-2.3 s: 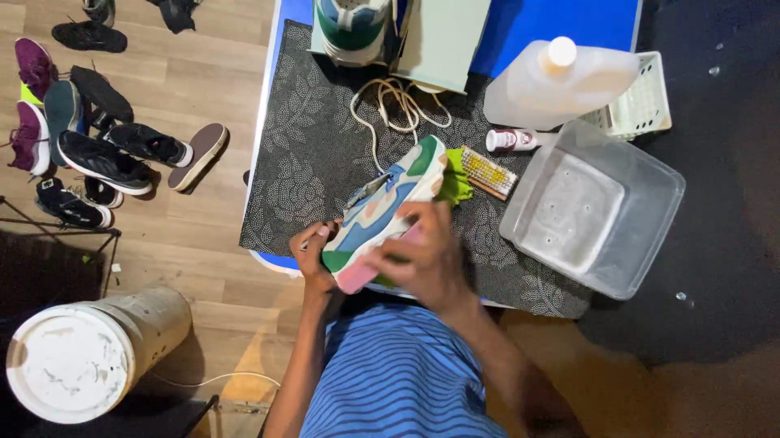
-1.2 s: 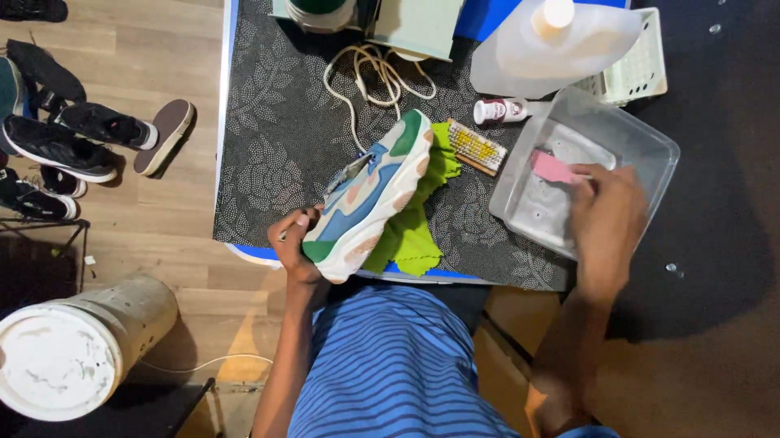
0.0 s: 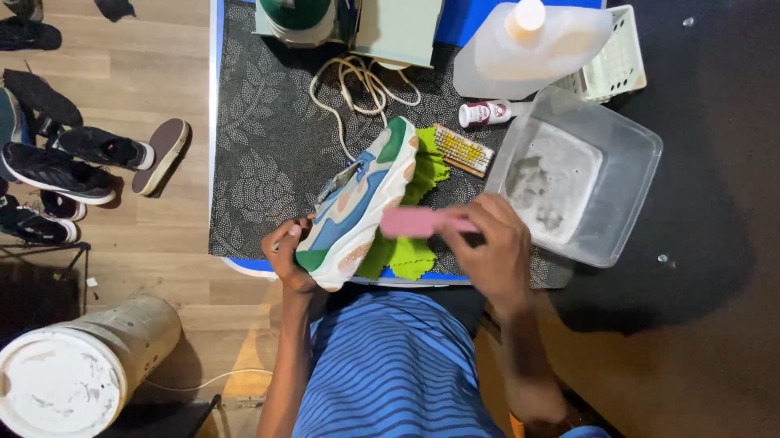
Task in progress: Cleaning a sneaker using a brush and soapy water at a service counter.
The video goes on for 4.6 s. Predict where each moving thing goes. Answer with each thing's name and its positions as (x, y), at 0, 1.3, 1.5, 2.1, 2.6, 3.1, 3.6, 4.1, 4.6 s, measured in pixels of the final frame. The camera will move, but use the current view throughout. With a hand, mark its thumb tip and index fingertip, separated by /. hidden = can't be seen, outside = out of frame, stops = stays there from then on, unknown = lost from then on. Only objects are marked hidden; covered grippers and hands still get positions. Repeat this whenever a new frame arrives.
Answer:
pink plastic brush: (429, 223) (424, 220) (434, 202) (392, 256) (360, 256) (351, 296) (360, 248) (329, 303) (402, 299)
left hand: (298, 229)/(296, 250) (300, 230)/(302, 247) (302, 227)/(307, 238) (302, 226)/(305, 244) (303, 224)/(308, 241) (309, 223)/(314, 237) (302, 221)/(308, 232) (307, 222)/(315, 239) (326, 233)/(319, 260)
right hand: (439, 222)/(446, 217) (435, 226)/(432, 224) (438, 214)/(452, 219) (400, 272)/(397, 265) (372, 262)/(370, 251) (321, 270)/(356, 264) (366, 198)/(384, 223) (324, 266)/(347, 274) (403, 303)/(395, 294)

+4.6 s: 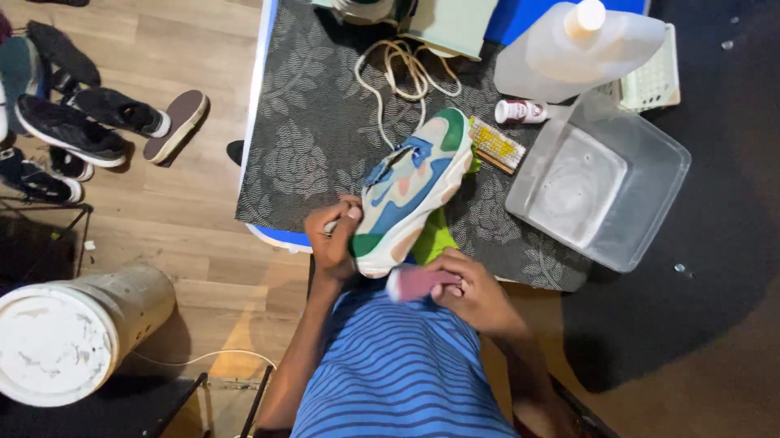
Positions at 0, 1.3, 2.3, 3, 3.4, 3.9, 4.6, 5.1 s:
white, blue and green sneaker: (409, 192) (422, 185) (403, 185) (387, 183) (389, 195) (377, 191) (370, 189) (365, 184)
pink plastic brush: (427, 282) (535, 205) (590, 176) (517, 200) (543, 169) (560, 132) (547, 166) (534, 188)
left hand: (360, 208)/(349, 235) (368, 199)/(359, 231) (348, 201)/(348, 214) (330, 194)/(330, 205) (341, 213)/(325, 227) (328, 212)/(313, 221) (311, 211)/(310, 212) (303, 201)/(296, 198)
right hand: (428, 286)/(420, 277) (455, 243)/(454, 242) (414, 238)/(403, 236) (426, 240)/(426, 232) (465, 196)/(472, 184) (469, 187)/(467, 161) (440, 233)/(442, 203) (424, 219)/(430, 189)

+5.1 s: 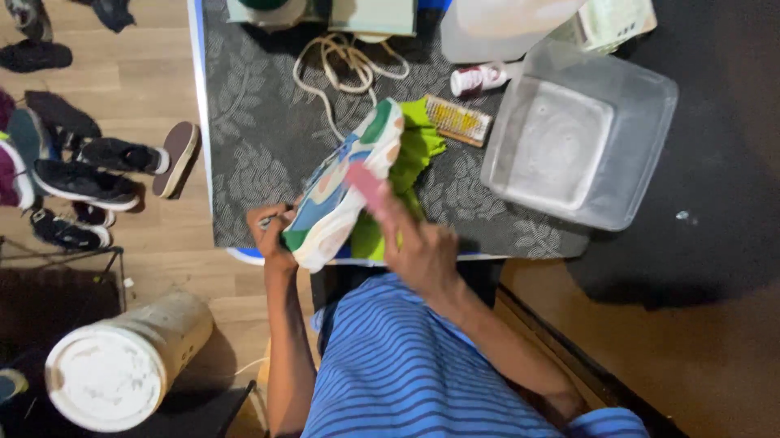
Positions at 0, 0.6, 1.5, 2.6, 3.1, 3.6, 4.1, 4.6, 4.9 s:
white, blue and green sneaker: (341, 185) (350, 184) (305, 225) (308, 169) (321, 211) (326, 187) (312, 200) (323, 178) (353, 181)
pink plastic brush: (375, 197) (323, 285) (495, 260) (495, 260) (495, 260) (495, 260) (495, 260) (469, 222) (484, 231)
lime green cloth: (403, 183) (403, 183) (387, 211) (336, 256) (481, 160) (344, 256) (351, 283) (387, 236) (387, 236)
left hand: (282, 215)/(276, 212) (290, 219)/(287, 223) (238, 294)/(227, 304) (268, 247)/(265, 247) (254, 284)/(249, 294) (268, 252)/(262, 282) (240, 236)/(242, 256) (263, 261)/(256, 289) (305, 242)/(298, 258)
right hand: (384, 216)/(381, 185) (359, 282)/(348, 261) (404, 163)/(397, 147) (335, 359)/(323, 352) (555, 142)/(571, 106) (362, 314)/(337, 299) (348, 312)/(343, 306) (432, 212)/(440, 188) (461, 237)/(469, 223)

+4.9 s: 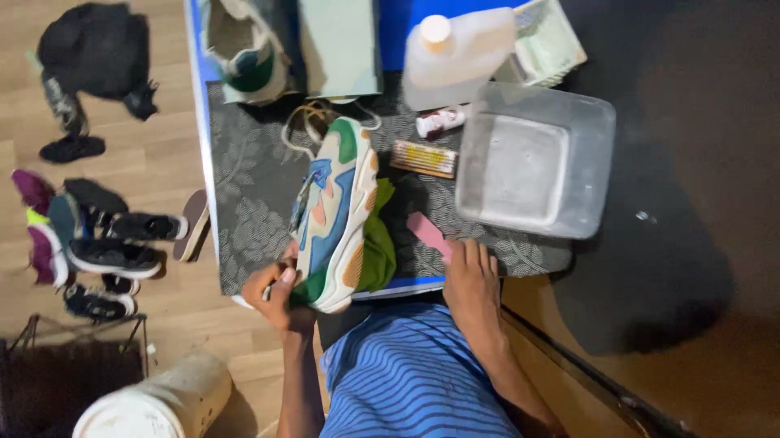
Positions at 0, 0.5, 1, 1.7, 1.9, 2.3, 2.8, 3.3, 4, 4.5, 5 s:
white, blue and green sneaker: (334, 215) (370, 206) (373, 208) (348, 198) (342, 197) (351, 194) (381, 196) (389, 199) (385, 196) stops
pink plastic brush: (435, 238) (548, 161) (545, 160) (552, 201) (550, 201) (550, 201) (397, 211) (432, 237) (410, 208) (398, 198) (394, 179)
left hand: (294, 273)/(290, 290) (355, 262)/(341, 276) (372, 281)/(343, 271) (285, 229)/(293, 230) (274, 221)/(286, 225) (296, 235)/(299, 232) (357, 253)/(352, 241) (408, 253)/(396, 232) (376, 198)/(396, 190) (368, 233)/(381, 204) (362, 222)/(378, 199)
right hand: (444, 258)/(450, 244) (553, 174)/(555, 161) (565, 190)/(565, 155) (572, 230)/(584, 240) (582, 240)/(572, 229) (579, 241)/(580, 221) (425, 250)/(426, 240) (445, 260)/(439, 255) (423, 246)/(422, 228) (413, 249)/(413, 242) (412, 234)/(414, 231)

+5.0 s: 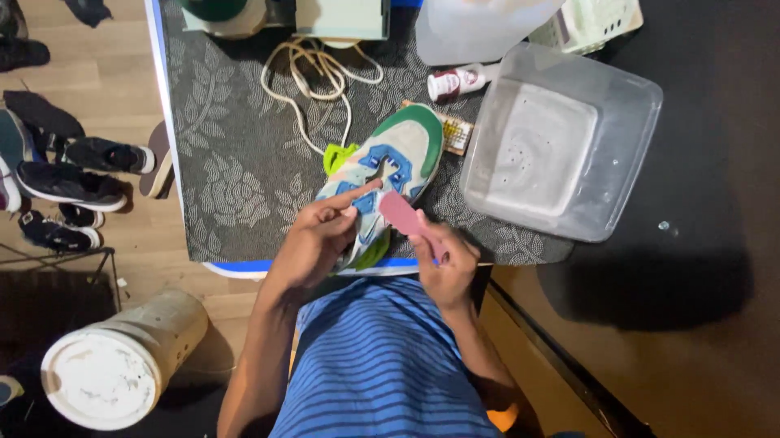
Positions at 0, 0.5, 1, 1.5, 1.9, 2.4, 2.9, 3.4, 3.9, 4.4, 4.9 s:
pink plastic brush: (412, 225) (418, 218) (412, 214) (394, 228) (379, 229) (559, 128) (548, 199) (416, 246) (384, 246) (369, 245) (386, 229)
left hand: (356, 211)/(375, 183) (360, 203)/(377, 180) (359, 195)/(375, 172) (345, 197)/(360, 174) (342, 187)/(363, 168) (359, 220)/(376, 169) (355, 217)/(375, 165) (346, 206)/(373, 171) (338, 190)/(364, 169) (328, 180)/(370, 168) (317, 184)/(364, 169)
right hand: (411, 229)/(413, 226) (414, 226)/(420, 223) (413, 222)/(416, 222) (394, 235)/(398, 239) (381, 241)/(388, 244) (566, 155)/(566, 138) (558, 210)/(555, 196) (412, 259)/(418, 237) (380, 252)/(384, 245) (368, 254)/(374, 246) (390, 242)/(391, 237)

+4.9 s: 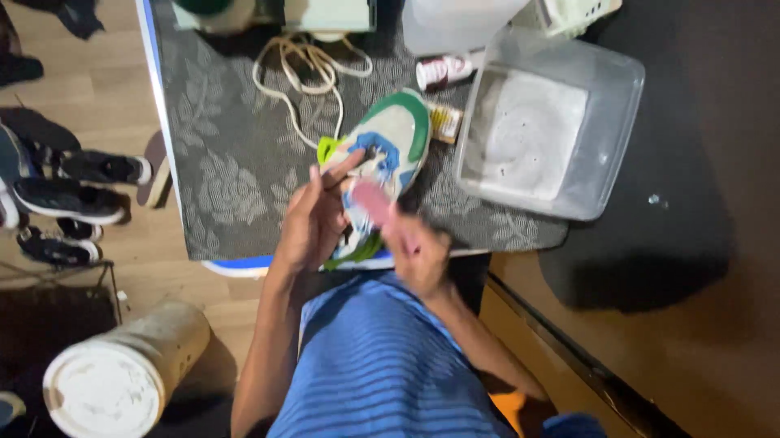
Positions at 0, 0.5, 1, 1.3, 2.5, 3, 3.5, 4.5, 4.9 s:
white, blue and green sneaker: (377, 168) (377, 168) (377, 164) (378, 167) (373, 173) (374, 169) (373, 169) (373, 168) (345, 160)
pink plastic brush: (384, 215) (387, 195) (360, 187) (388, 240) (413, 196) (407, 210) (399, 227) (553, 130) (523, 147)
left hand: (314, 170)/(360, 156) (316, 170)/(364, 159) (314, 166)/(346, 183) (320, 175)/(357, 155) (347, 187)/(344, 151) (346, 186)/(345, 152) (338, 182)/(336, 148) (336, 186)/(332, 156) (317, 180)/(302, 151)
right hand: (389, 227)/(390, 223) (390, 207)/(387, 200) (365, 206)/(368, 195) (391, 251)/(390, 239) (411, 207)/(415, 176) (410, 220)/(408, 194) (396, 235)/(393, 213) (554, 146)/(561, 123) (529, 158)/(531, 140)

